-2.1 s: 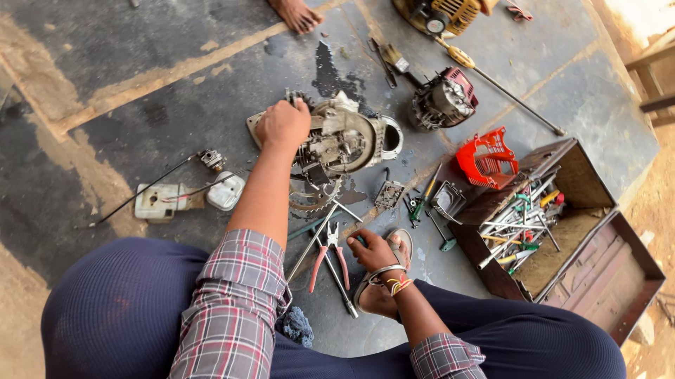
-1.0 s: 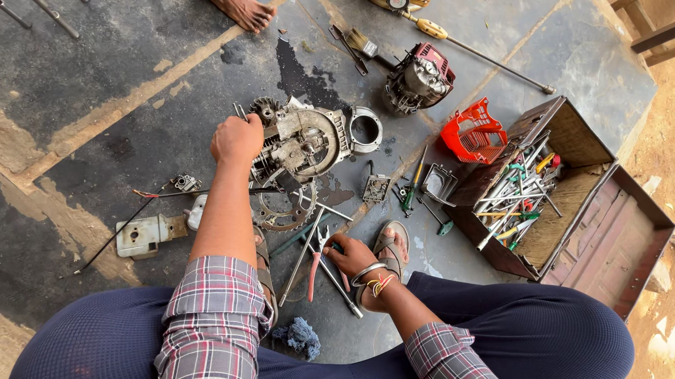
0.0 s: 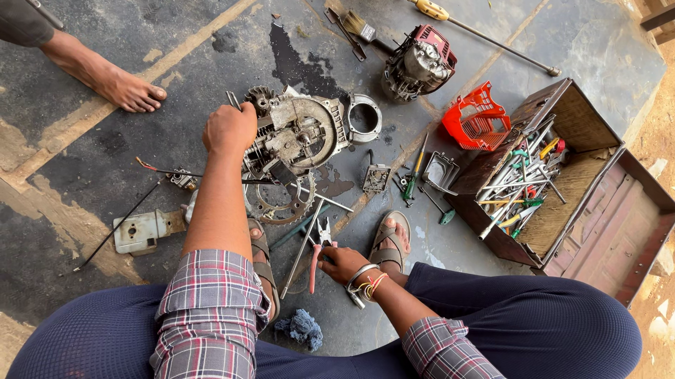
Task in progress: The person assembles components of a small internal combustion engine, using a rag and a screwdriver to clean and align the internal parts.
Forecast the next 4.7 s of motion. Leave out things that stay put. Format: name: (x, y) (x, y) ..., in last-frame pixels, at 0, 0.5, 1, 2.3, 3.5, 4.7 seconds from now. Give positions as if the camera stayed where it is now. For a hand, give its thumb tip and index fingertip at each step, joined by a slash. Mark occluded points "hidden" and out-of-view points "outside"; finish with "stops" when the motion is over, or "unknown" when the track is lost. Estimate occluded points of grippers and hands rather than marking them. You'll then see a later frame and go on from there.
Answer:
small metal engine block: (290, 137) (290, 137) (293, 138) (340, 161) (355, 257) (375, 276)
left hand: (242, 104)/(239, 126) (241, 105)/(238, 126) (245, 105)/(241, 126) (307, 120)/(247, 111) (323, 254)/(283, 240) (341, 332)/(315, 280)
right hand: (320, 265)/(322, 260) (317, 271)/(322, 265) (321, 284)/(319, 266) (444, 176)/(387, 167) (465, 261)/(385, 266) (423, 273)/(394, 269)

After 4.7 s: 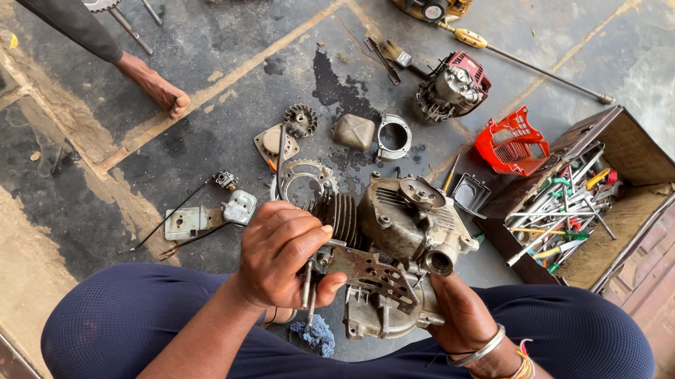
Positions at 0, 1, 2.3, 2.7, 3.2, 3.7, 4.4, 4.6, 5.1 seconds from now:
small metal engine block: (388, 253) (420, 256) (400, 252) (391, 246) (386, 249) (384, 254) (382, 263) (382, 266) (384, 269)
left hand: (345, 275)/(328, 232) (336, 375)/(359, 227) (326, 219)/(333, 202) (317, 212)/(324, 192) (319, 211)/(322, 194) (319, 213)/(323, 196) (326, 230)/(317, 199) (322, 231)/(318, 200) (321, 235)/(316, 201)
right hand: (440, 264)/(414, 261) (465, 264)/(439, 253) (461, 237)/(490, 193) (455, 213)/(450, 186) (457, 212)/(445, 191) (458, 221)/(449, 201) (472, 239)/(461, 219) (474, 248)/(466, 227) (477, 253)/(473, 232)

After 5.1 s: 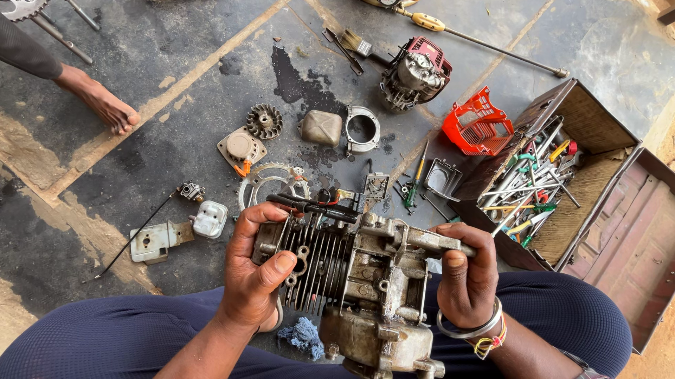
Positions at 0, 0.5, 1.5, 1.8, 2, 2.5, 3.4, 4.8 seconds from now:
small metal engine block: (361, 284) (360, 280) (354, 292) (354, 294) (354, 296) (353, 295) (357, 287) (336, 295)
left hand: (290, 256)/(282, 218) (290, 250)/(284, 212) (264, 251)/(280, 219) (262, 259)/(280, 220) (261, 265)/(280, 219) (264, 281)/(281, 226) (266, 285)/(277, 227) (229, 221)/(269, 207)
right hand: (453, 256)/(448, 233) (448, 250)/(443, 231) (446, 267)/(442, 242) (448, 266)/(445, 244) (449, 271)/(445, 245) (452, 275)/(450, 250) (456, 262)/(454, 235) (416, 272)/(426, 248)

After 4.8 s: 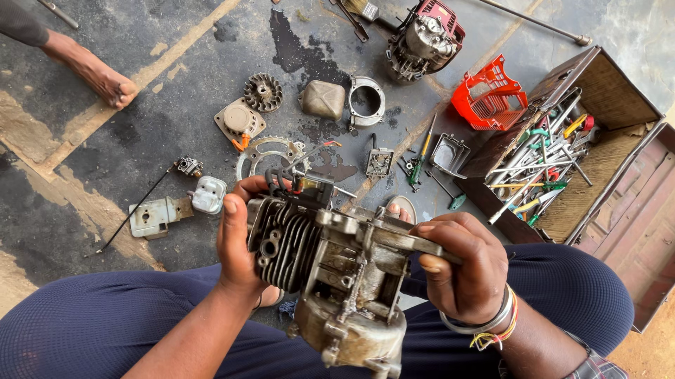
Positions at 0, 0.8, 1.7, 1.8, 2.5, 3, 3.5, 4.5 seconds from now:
small metal engine block: (340, 276) (339, 269) (376, 218) (381, 216) (369, 211) (323, 182) (314, 168) (278, 146)
left hand: (228, 199)/(270, 185) (248, 184)/(289, 195) (288, 185)/(311, 196) (289, 190)/(313, 201) (324, 245)/(308, 172) (242, 174)/(265, 164) (230, 154)/(257, 150) (219, 128)/(238, 141)
right hand: (424, 253)/(435, 229) (412, 231)/(417, 213) (422, 201)/(414, 185) (415, 189)/(405, 174) (417, 205)/(393, 203) (431, 196)/(383, 203) (382, 194)/(390, 155) (332, 140)/(327, 139)

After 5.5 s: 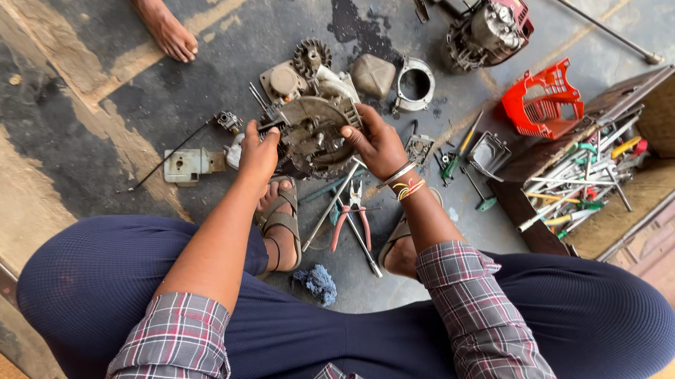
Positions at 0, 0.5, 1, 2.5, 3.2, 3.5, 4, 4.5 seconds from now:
small metal engine block: (314, 128) (314, 121) (302, 157) stops
blue rag: (315, 283) (315, 283) (314, 261) (360, 154) (197, 316) (230, 283) (240, 283) (265, 264)
left hand: (273, 129)/(253, 120) (284, 134)/(263, 117) (291, 221)/(280, 218) (281, 216)/(307, 114) unknown
right hand: (344, 132)/(354, 111) (329, 282)/(319, 272) (334, 296)/(315, 274) (356, 118)/(366, 86) (248, 306)/(229, 295) (259, 290)/(252, 272) (263, 299)/(254, 272) (279, 267)/(265, 247)

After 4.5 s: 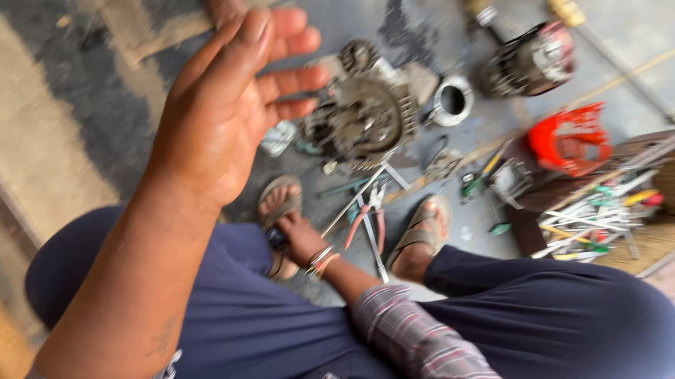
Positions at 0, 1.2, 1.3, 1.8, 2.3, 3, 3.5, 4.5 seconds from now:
small metal engine block: (361, 116) (361, 116) (361, 116) (371, 127) (370, 116) (367, 123) (365, 119) (386, 76)
blue rag: (275, 237) (362, 131) (326, 99) (359, 97) (342, 95) (373, 207) (382, 208) (382, 208)
green-handled screwdriver with yellow shaft: (484, 172) (484, 172) (484, 172) (484, 172) (484, 172) (484, 172) (484, 172) (494, 151)
left hand: (250, 16)/(292, 21) (367, 122)/(374, 134) (339, 96)/(341, 111) (359, 109)/(360, 89) (338, 110)/(339, 98) (329, 106)/(316, 103) (345, 99)/(337, 80) (373, 99)/(371, 87)
right hand: (285, 246)/(275, 224) (394, 190)/(400, 149) (411, 161)/(420, 128) (382, 119)/(408, 78) (386, 114)/(409, 75) (372, 199)/(386, 177) (416, 186)/(421, 183) (457, 174)/(466, 173)

